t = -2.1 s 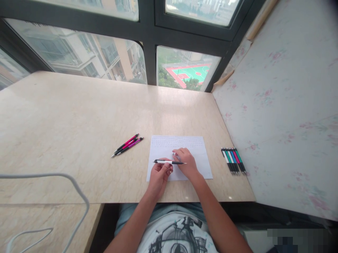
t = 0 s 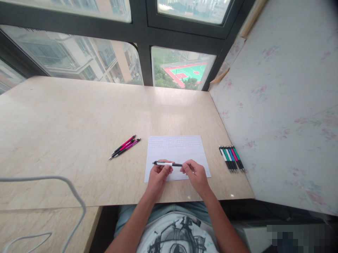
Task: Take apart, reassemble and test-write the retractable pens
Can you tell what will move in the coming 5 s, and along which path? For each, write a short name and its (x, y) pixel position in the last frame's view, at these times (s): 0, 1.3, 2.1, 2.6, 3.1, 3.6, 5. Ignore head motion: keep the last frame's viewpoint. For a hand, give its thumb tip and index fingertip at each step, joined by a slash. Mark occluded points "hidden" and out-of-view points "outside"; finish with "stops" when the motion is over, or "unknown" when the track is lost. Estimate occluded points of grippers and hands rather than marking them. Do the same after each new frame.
white retractable pen: (168, 164) (170, 164) (193, 161) (196, 160) (199, 159) stops
right hand: (184, 164)/(182, 171) (178, 171)/(175, 171) (188, 162)/(186, 163) (194, 161)/(205, 147) (198, 160)/(210, 147) stops

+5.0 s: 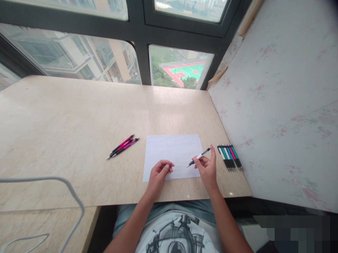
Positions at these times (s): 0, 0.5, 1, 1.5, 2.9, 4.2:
white retractable pen: (199, 157) (199, 156) (211, 149) (207, 145) stops
left hand: (170, 165)/(171, 165) (172, 167)/(174, 167) (178, 173)/(180, 172) (176, 173)/(178, 170) stops
right hand: (196, 158)/(211, 147) (196, 158)/(210, 146) (202, 143)/(204, 149) (197, 139)/(197, 146) stops

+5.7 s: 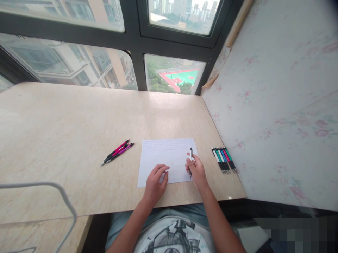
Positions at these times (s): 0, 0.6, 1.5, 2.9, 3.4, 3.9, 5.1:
white retractable pen: (191, 162) (186, 164) (188, 163) (200, 161) (200, 161) (216, 158) (216, 161)
right hand: (187, 159)/(187, 154) (186, 161)/(185, 156) (187, 161)/(195, 151) (199, 162)/(199, 160) (201, 165)/(202, 165) (217, 161)/(218, 162) (189, 164)/(188, 165)

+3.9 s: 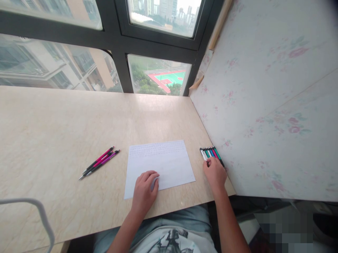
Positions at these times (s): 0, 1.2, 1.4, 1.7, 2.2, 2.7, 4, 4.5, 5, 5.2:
purple retractable pen: (104, 162) (104, 162) (104, 162) (106, 162) (109, 170) (125, 174) (148, 175) (149, 175) (146, 174) (140, 173)
black rubber pen grip: hidden hidden hidden hidden hidden hidden (159, 174) (160, 175) (156, 172) (150, 170)
left hand: (157, 180)/(160, 177) (151, 181)/(156, 176) (122, 172)/(125, 167) (108, 169)/(111, 160) (110, 170)/(115, 167) (128, 176)/(127, 170) (152, 175)/(154, 174) (155, 175)/(156, 172) (151, 174)/(151, 171) (145, 173)/(145, 170)
right hand: (207, 162)/(208, 162) (179, 168)/(178, 169) (177, 170)/(175, 172) (180, 169)/(178, 171) (181, 168)/(179, 170) (181, 168)/(178, 169) (165, 176)/(164, 175) (168, 172)/(166, 175) (170, 172)/(169, 171) (167, 171)/(164, 170)

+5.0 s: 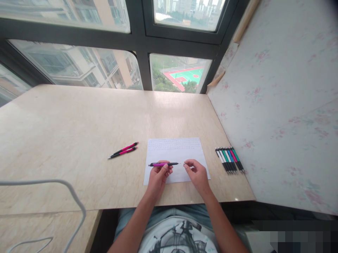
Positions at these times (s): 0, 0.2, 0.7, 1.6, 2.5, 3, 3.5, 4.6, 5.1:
silver pen tip cone: (184, 164) (180, 162) (177, 159) stops
black rubber pen grip: (173, 164) (167, 161) (169, 163) (186, 163) (177, 159) stops
black lower pen barrel: hidden hidden hidden (171, 164) (175, 167) (177, 169) stops
left hand: (167, 164)/(168, 162) (162, 163)/(162, 161) (164, 165)/(164, 162) (166, 165)/(165, 162) (169, 166)/(170, 164) (171, 168)/(171, 168) (171, 169)/(171, 167) (170, 168)/(173, 165) (172, 169)/(174, 168)
right hand: (186, 165)/(184, 164) (182, 164)/(179, 163) (181, 161)/(177, 158) (188, 165)/(187, 164) (179, 163)/(178, 173) (179, 166)/(179, 175) (181, 167)/(181, 178) (180, 171)/(179, 171) (183, 166)/(181, 174)

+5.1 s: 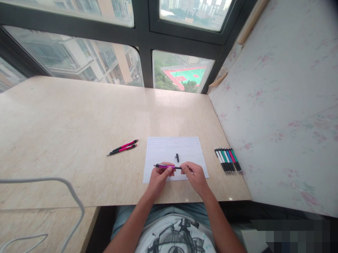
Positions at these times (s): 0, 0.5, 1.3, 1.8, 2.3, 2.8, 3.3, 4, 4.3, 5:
purple retractable pen: (167, 167) (167, 167) (167, 166) (163, 164) (159, 163) (159, 163) (163, 165) (161, 164) (162, 163) (164, 165)
black lower pen barrel: (178, 168) (179, 168) (179, 166) (182, 164) (190, 160) (180, 155) stops
thin ink refill: hidden hidden hidden hidden (172, 161) (172, 161) (177, 165) (176, 163) (176, 163) (178, 165)
left hand: (172, 167)/(174, 167) (172, 167)/(173, 166) (171, 166)/(172, 165) (169, 165)/(171, 164) (163, 163)/(165, 161) (164, 163)/(166, 161) (170, 165)/(171, 163) (168, 164)/(169, 161) (168, 163)/(169, 161) (172, 165)/(173, 164)
right hand: (183, 165)/(181, 173) (182, 166)/(182, 172) (183, 165)/(182, 170) (184, 165)/(182, 164) (194, 163)/(192, 160) (183, 155)/(183, 155) (182, 165)/(181, 169) (188, 159)/(187, 161) (187, 161)/(185, 163) (182, 165)/(179, 168)

